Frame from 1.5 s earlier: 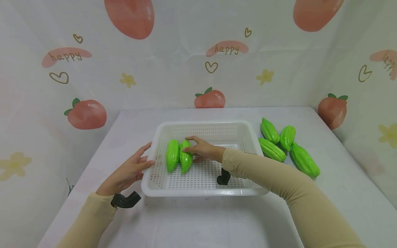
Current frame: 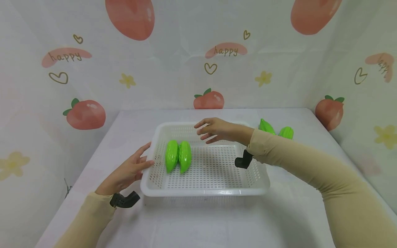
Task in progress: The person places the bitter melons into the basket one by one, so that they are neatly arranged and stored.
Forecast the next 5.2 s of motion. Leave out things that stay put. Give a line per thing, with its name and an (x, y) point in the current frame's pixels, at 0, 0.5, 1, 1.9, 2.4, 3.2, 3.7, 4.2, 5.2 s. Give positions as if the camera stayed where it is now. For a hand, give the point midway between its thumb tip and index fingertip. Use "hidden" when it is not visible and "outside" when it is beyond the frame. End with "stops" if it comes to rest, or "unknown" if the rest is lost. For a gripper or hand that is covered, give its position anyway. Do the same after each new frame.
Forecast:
right hand: (195, 131) (213, 117) (243, 112) (295, 121) (309, 138) (309, 157) (304, 158) (303, 160) (309, 162)

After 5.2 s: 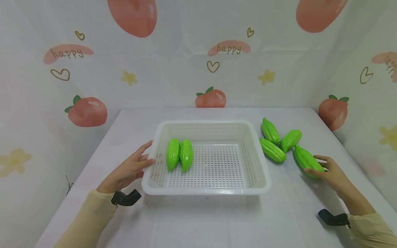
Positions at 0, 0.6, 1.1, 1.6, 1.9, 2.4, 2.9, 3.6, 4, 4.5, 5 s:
green bitter melon: (308, 162) (312, 159) (315, 157) (311, 150) (308, 140) (300, 125) (279, 119) (245, 116) (231, 118) (215, 130) (208, 146)
right hand: (312, 162) (313, 158) (322, 153) (322, 144) (319, 134) (309, 113) (289, 105) (248, 99) (230, 104) (213, 119) (203, 135)

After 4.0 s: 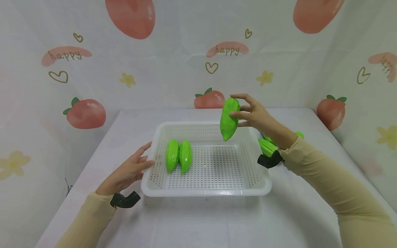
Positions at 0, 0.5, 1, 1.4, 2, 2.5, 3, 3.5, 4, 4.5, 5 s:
green bitter melon: (230, 119) (214, 131) (207, 147) (203, 155) (200, 156) stops
right hand: (229, 105) (212, 120) (202, 136) (198, 145) (195, 147) (193, 146) (193, 146) (193, 146) (193, 145) (193, 145) (196, 141)

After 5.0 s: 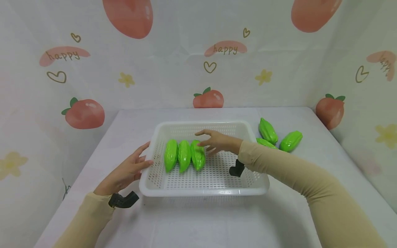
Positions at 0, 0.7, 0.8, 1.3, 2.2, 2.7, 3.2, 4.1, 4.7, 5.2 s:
green bitter melon: (291, 141) (291, 141) (291, 141) (291, 141) (291, 141) (291, 141) (291, 141) (290, 141) (289, 139) (295, 133)
right hand: (195, 141) (213, 125) (217, 121) (248, 105) (296, 112) (307, 124) (299, 130) (296, 134) (293, 132) (300, 124)

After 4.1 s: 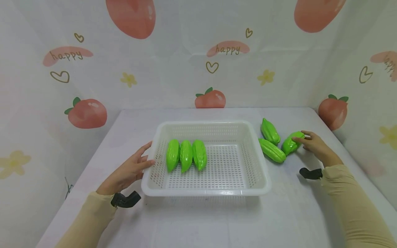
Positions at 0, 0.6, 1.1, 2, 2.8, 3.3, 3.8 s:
green bitter melon: (293, 143) (291, 141) (298, 135) (291, 110) (257, 99) (229, 110) (215, 127)
right hand: (298, 135) (296, 132) (303, 125) (299, 101) (264, 89) (234, 99) (216, 118)

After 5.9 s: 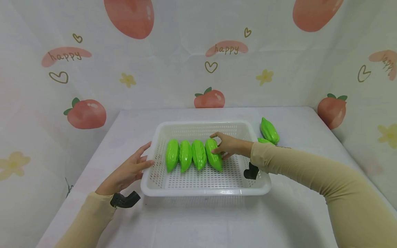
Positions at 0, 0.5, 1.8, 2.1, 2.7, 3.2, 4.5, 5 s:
right hand: (209, 145) (209, 145) (209, 145) (209, 145) (209, 145) (209, 145) (218, 125) (235, 106)

